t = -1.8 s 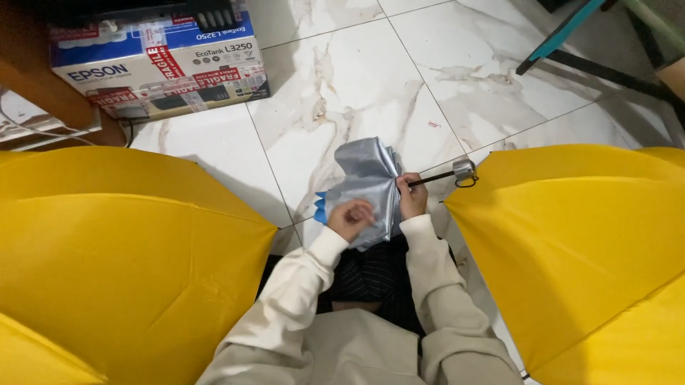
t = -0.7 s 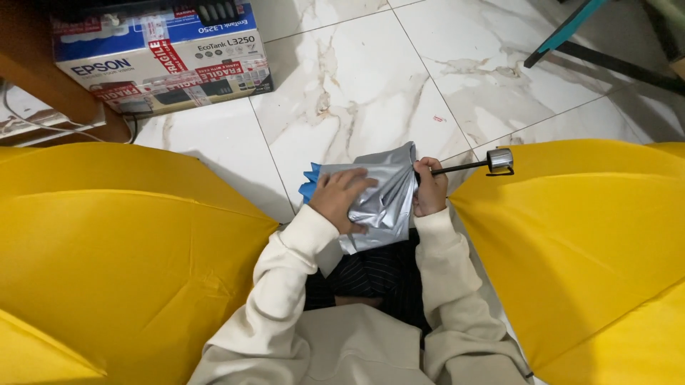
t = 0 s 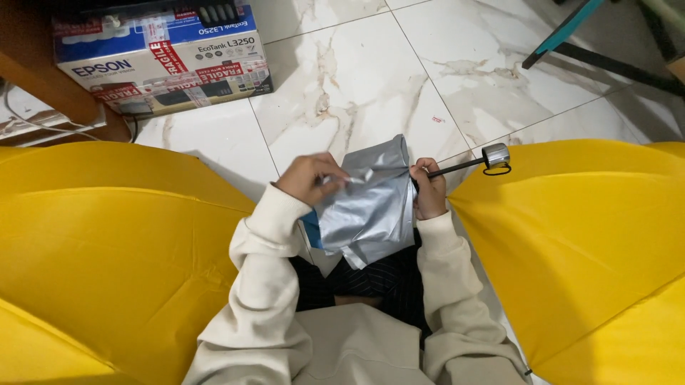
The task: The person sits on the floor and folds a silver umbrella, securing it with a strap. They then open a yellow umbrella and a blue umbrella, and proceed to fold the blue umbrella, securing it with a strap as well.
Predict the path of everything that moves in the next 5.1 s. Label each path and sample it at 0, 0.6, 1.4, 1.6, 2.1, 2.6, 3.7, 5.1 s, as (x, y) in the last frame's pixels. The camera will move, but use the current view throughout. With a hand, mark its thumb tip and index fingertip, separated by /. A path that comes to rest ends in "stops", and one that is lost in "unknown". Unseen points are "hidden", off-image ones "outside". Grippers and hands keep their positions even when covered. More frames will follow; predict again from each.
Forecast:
silver folding umbrella with blue tip: (369, 200) (371, 185) (380, 186) (371, 190) (361, 205) (361, 220) (367, 207) (376, 202)
left hand: (346, 186)/(349, 181) (364, 219)/(365, 179) (366, 208)/(374, 166) (362, 210)/(361, 189) (357, 222)/(346, 198) (355, 242)/(354, 200) (345, 222)/(340, 198) (368, 210)/(382, 189)
right hand: (414, 169)/(418, 169) (419, 170)/(424, 173) (425, 169)/(430, 173) (411, 168)/(414, 172) (416, 186)/(414, 178) (393, 207)/(386, 197) (387, 197)/(392, 198) (413, 211)/(406, 188)

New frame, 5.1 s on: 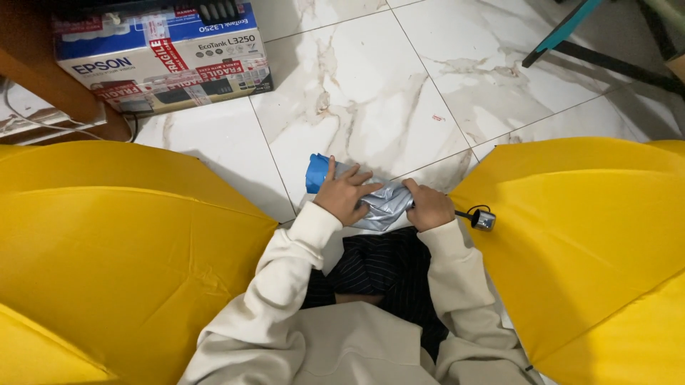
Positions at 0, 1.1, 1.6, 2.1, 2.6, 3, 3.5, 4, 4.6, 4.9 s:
silver folding umbrella with blue tip: (375, 200) (368, 204) (359, 176) (354, 164) (353, 166) (352, 166) (353, 169) (358, 173) (356, 178) (363, 168)
left hand: (367, 208)/(381, 187) (377, 193)/(374, 193) (382, 200)/(375, 203) (370, 184)/(368, 176) (382, 193)/(378, 193) (379, 196)/(374, 197) (374, 194)/(371, 187) (374, 189)/(365, 172) (348, 177)/(342, 181) (347, 178)/(337, 184)
right hand: (412, 209)/(404, 187) (400, 214)/(392, 188) (401, 213)/(400, 186) (393, 207)/(387, 168) (391, 210)/(385, 171) (390, 210)/(385, 171) (389, 211)/(384, 172) (394, 212)/(388, 175) (392, 215)/(388, 178) (387, 206)/(395, 181)

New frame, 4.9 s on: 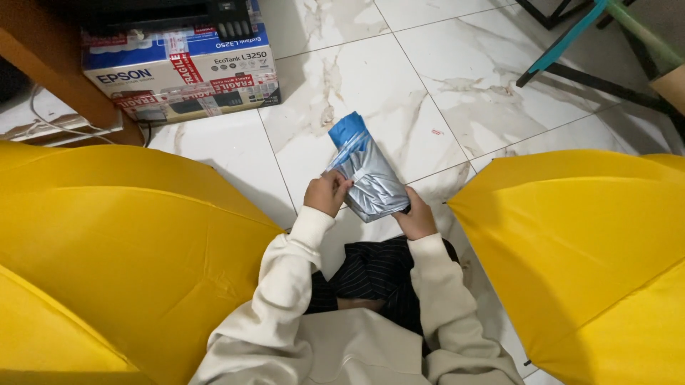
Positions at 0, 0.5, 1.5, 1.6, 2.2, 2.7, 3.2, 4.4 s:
silver folding umbrella with blue tip: (367, 173) (375, 172) (390, 154) (392, 156) (401, 169) (421, 151) (373, 194) (353, 198)
left hand: (353, 182)/(343, 188) (360, 183)/(355, 190) (370, 162)/(370, 159) (374, 162)/(372, 160) (385, 184)/(381, 181) (376, 182)/(377, 181) (360, 193)/(364, 191) (370, 194)/(340, 157)
right hand: (390, 210)/(397, 186) (398, 221)/(401, 230) (410, 202)/(430, 162) (382, 210)/(427, 157) (382, 205)/(400, 187) (411, 194)/(418, 173) (393, 240)/(366, 221) (356, 239)/(350, 223)

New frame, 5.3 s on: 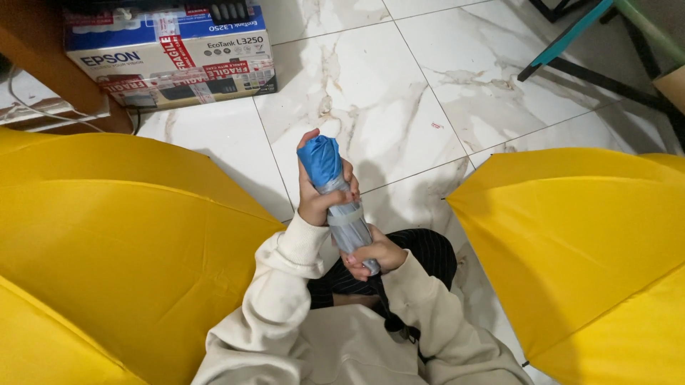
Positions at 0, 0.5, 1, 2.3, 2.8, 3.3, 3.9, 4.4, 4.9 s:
silver folding umbrella with blue tip: (342, 209) (316, 191) (337, 189) (330, 192) (339, 180) (349, 174) (394, 165) (404, 180) (410, 182)
left hand: (356, 196)/(316, 130) (326, 171)/(269, 128) (351, 187)/(318, 154) (337, 183)/(317, 153) (344, 180)/(300, 158) (362, 198)/(348, 206) (353, 191)/(347, 202) (374, 189)/(372, 199) (395, 197)/(391, 207)
right hand: (344, 261)/(356, 262) (352, 251)/(366, 183) (333, 221)/(349, 193) (332, 227)/(345, 198) (350, 214)/(360, 184) (360, 208)/(371, 183) (380, 189)/(394, 173) (403, 206)/(410, 217) (416, 230)/(392, 201)

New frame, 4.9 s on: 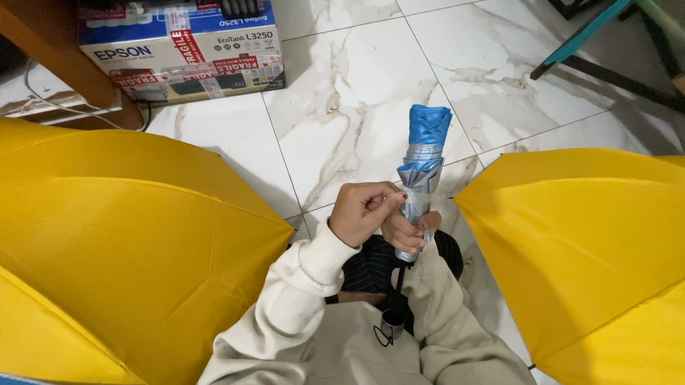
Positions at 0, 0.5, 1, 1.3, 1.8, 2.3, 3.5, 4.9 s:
silver folding umbrella with blue tip: (418, 182) (415, 189) (414, 195) (401, 210) (368, 229) (355, 217) (356, 215) (290, 190)
left hand: (402, 196)/(399, 207) (399, 194)/(396, 205) (396, 199)/(375, 199) (388, 220)/(399, 184) (351, 235)/(387, 170) (356, 196)/(304, 138) (359, 195)/(331, 145) (262, 165)/(190, 174)
right hand: (423, 231)/(399, 200) (422, 234)/(401, 201) (420, 238)/(405, 203) (411, 251)/(376, 219) (389, 269)/(360, 262) (381, 247)/(346, 243) (365, 251)/(347, 242) (472, 208)/(446, 194)

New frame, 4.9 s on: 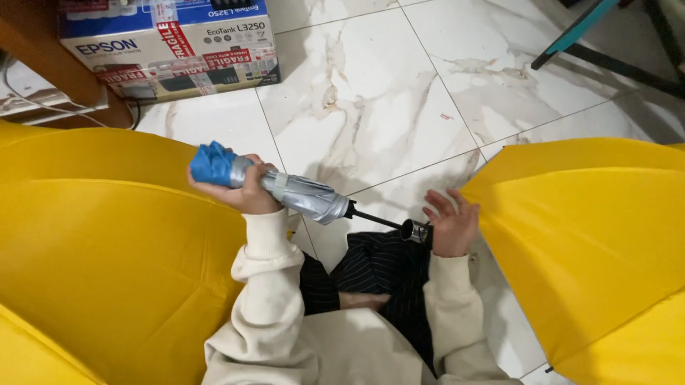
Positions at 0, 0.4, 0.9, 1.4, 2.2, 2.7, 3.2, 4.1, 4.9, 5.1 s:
silver folding umbrella with blue tip: (287, 189) (330, 210) (355, 262) (354, 196) (419, 233) stops
open yellow umbrella: (592, 249) (592, 249) (592, 249) (592, 249) (674, 237) outside (556, 183) (589, 147) (653, 128) (653, 128)
left hand: (257, 163)/(180, 174) (311, 185)/(249, 183) (347, 216)/(303, 193) (350, 227)/(348, 212) (547, 265)/(574, 248) (552, 236)/(576, 222) (549, 184)/(572, 155) (408, 100)/(413, 75) (663, 332)/(629, 342) outside
right hand: (479, 205)/(451, 191) (397, 228)/(403, 210) (377, 268)/(358, 276) (338, 241)/(350, 226) (567, 319)/(589, 307) outside/(670, 304) outside outside outside outside

